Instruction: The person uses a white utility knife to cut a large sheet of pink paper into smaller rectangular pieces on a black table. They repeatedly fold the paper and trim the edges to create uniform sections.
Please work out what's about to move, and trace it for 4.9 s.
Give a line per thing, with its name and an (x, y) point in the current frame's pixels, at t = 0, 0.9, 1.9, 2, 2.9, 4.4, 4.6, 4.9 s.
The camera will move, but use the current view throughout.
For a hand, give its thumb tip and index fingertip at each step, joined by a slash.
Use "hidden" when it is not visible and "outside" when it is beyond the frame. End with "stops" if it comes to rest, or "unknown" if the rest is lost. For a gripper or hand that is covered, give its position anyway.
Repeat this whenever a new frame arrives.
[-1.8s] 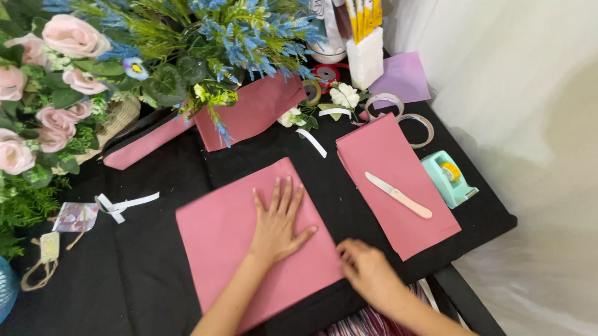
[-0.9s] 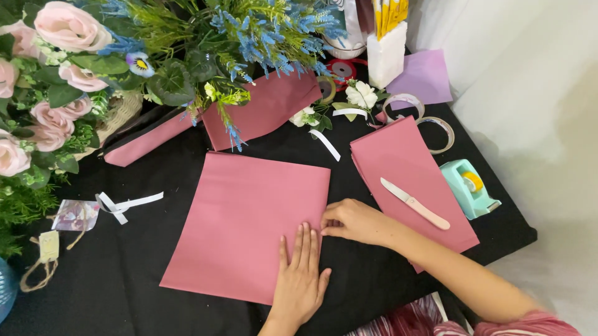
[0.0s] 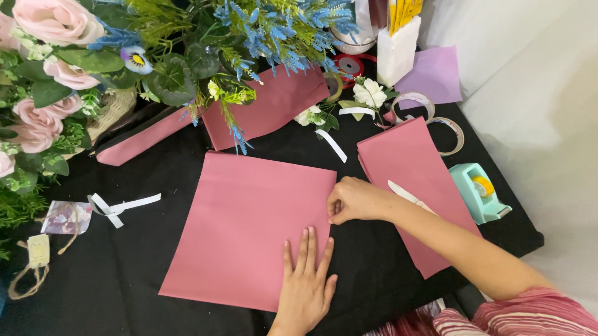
folded pink paper sheet: (252, 231) (254, 231) (255, 236) (255, 238) (252, 243) (241, 244) (241, 246) (242, 249)
white utility knife: (411, 198) (411, 198) (411, 198) (411, 198) (411, 198) (411, 198) (411, 198) (423, 208)
left hand: (336, 274)/(332, 238) (336, 274)/(332, 239) (339, 277)/(334, 243) (340, 277)/(334, 243) (318, 208)/(321, 174) (290, 171)/(266, 152) (287, 174)/(263, 152) (345, 248)/(326, 210)
right hand: (332, 222)/(334, 221) (339, 183)/(341, 183) (342, 170)/(340, 165) (341, 169)/(341, 164) (333, 203)/(325, 189) (359, 328)/(337, 315) (422, 229)/(427, 205) (421, 220)/(428, 206)

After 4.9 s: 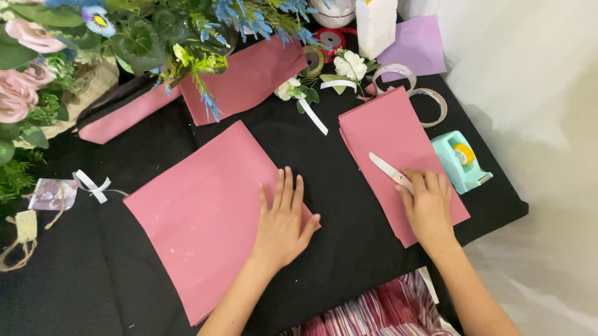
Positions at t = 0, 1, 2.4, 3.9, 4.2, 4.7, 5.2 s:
folded pink paper sheet: (217, 217) (218, 215) (216, 212) (229, 240) stops
white utility knife: (400, 177) (336, 255) (334, 233) (347, 259) (348, 257) stops
left hand: (319, 215)/(301, 179) (304, 227)/(304, 203) (300, 164)/(264, 140) (293, 168)/(260, 146) (291, 167)/(259, 146) (304, 190)/(278, 163) (319, 220)/(289, 194)
right hand: (398, 188)/(405, 175) (339, 264)/(339, 248) (332, 234)/(333, 226) (346, 260)/(345, 252) (345, 258)/(345, 248) (347, 259)/(346, 248) (345, 254)/(344, 245)

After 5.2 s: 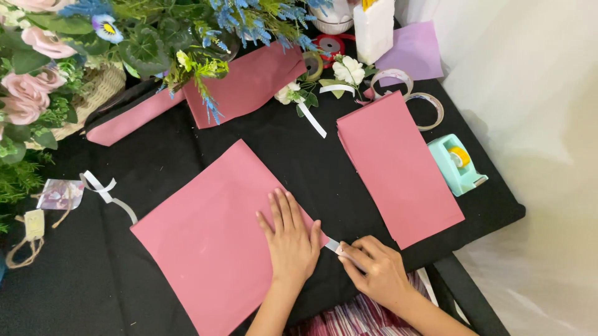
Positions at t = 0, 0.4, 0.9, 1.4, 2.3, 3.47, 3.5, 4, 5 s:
white utility knife: (344, 252) (341, 247) (339, 241) (340, 239) (332, 231) (327, 224) (327, 224) (318, 211) (307, 200)
left hand: (318, 220)/(288, 194) (318, 219)/(288, 192) (318, 220)/(289, 193) (318, 219)/(290, 193) (312, 229)/(292, 199) (296, 184)/(272, 159) (296, 184)/(272, 159) (295, 184)/(271, 158) (289, 183)/(273, 160)
right hand: (343, 254)/(342, 245) (342, 249)/(341, 243) (337, 241)/(336, 233) (336, 238)/(337, 233) (329, 231)/(328, 224) (327, 226)/(326, 219) (327, 226)/(326, 219) (317, 212)/(315, 207) (307, 203)/(307, 201)

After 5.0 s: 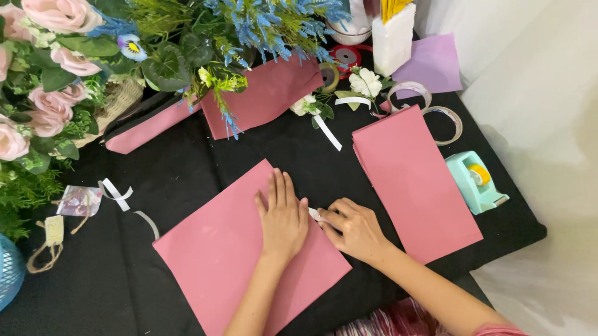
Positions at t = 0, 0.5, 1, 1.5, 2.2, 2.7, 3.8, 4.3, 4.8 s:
folded pink paper sheet: (250, 258) (250, 257) (250, 256) (250, 257) (250, 260) (249, 260) (251, 263) (228, 268) (122, 307)
white utility knife: (322, 219) (320, 218) (313, 207) (305, 199) (297, 188) (293, 179) (315, 159) stops
left hand: (304, 200)/(287, 176) (287, 183)/(267, 161) (287, 183)/(267, 160) (287, 183)/(266, 161) (286, 185)/(266, 161) (286, 185)/(266, 160) outside/(270, 316) outside outside
right hand: (322, 221)/(322, 218) (320, 219)/(317, 214) (313, 211)/(310, 205) (305, 203)/(303, 197) (298, 191)/(295, 184) (291, 181)/(288, 175) (365, 272)/(361, 250) (304, 281)/(307, 241) (176, 223)/(169, 199)

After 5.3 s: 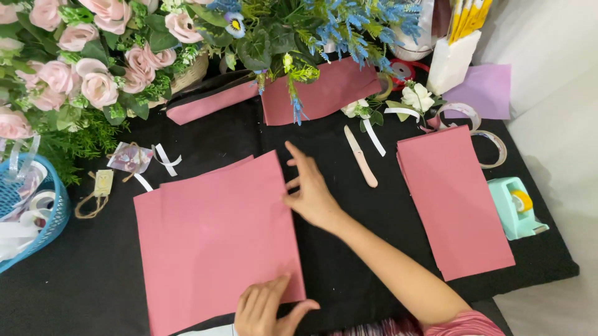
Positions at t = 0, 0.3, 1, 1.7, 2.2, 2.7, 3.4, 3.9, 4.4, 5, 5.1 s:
folded pink paper sheet: (229, 235) (283, 217) (287, 209) (289, 207) (288, 207) (289, 207) (289, 208) (289, 216) stops
white utility knife: (361, 156) (356, 140) (415, 267) (396, 267) (399, 269) (399, 267) (399, 268) (391, 261) (392, 258) (387, 251) (383, 248)
left hand: (323, 299)/(287, 278) (332, 246)/(338, 223) (363, 201)/(363, 171) (363, 199)/(362, 170) (362, 199)/(362, 170) (362, 200)/(362, 170) (362, 199)/(362, 170) (368, 210)/(365, 178) (368, 200)/(336, 169) stops
right hand: (287, 197)/(288, 144) (336, 156)/(340, 124) (423, 283)/(423, 256) (404, 277)/(405, 251) (406, 282)/(407, 255) (405, 277)/(406, 251) (406, 279)/(407, 252) (398, 267)/(398, 248) (397, 263)/(398, 243) (392, 256)/(390, 238) (389, 253)/(387, 234)

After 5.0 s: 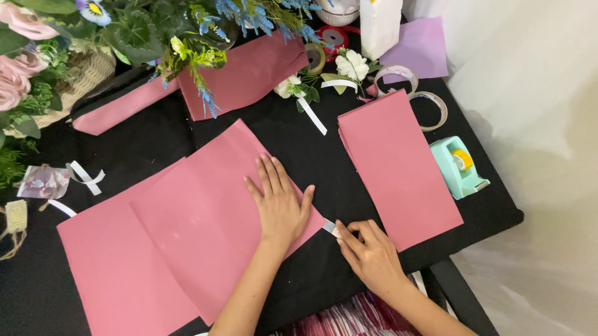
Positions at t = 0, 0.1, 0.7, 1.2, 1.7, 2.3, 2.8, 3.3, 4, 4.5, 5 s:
folded pink paper sheet: (226, 217) (227, 217) (235, 238) (236, 236) (236, 235) (237, 236) (237, 237) (240, 240) stops
white utility knife: (338, 232) (334, 230) (344, 257) (342, 247) (339, 238) (332, 225) (327, 216) (325, 215) (313, 198) (299, 180) (289, 164)
left hand: (313, 185)/(273, 158) (312, 184)/(273, 158) (316, 208)/(286, 177) (316, 200)/(284, 170) (316, 199)/(284, 169) (316, 198)/(284, 169) (316, 200)/(284, 170) (281, 173)/(262, 145) stops
right hand: (341, 238)/(335, 221) (337, 235)/(331, 218) (346, 262)/(342, 243) (343, 252)/(341, 239) (341, 242)/(338, 228) (333, 228)/(332, 215) (329, 221)/(325, 207) (327, 219)/(323, 205) (314, 203)/(313, 198) (304, 186)/(300, 177) (292, 169)/(288, 159)

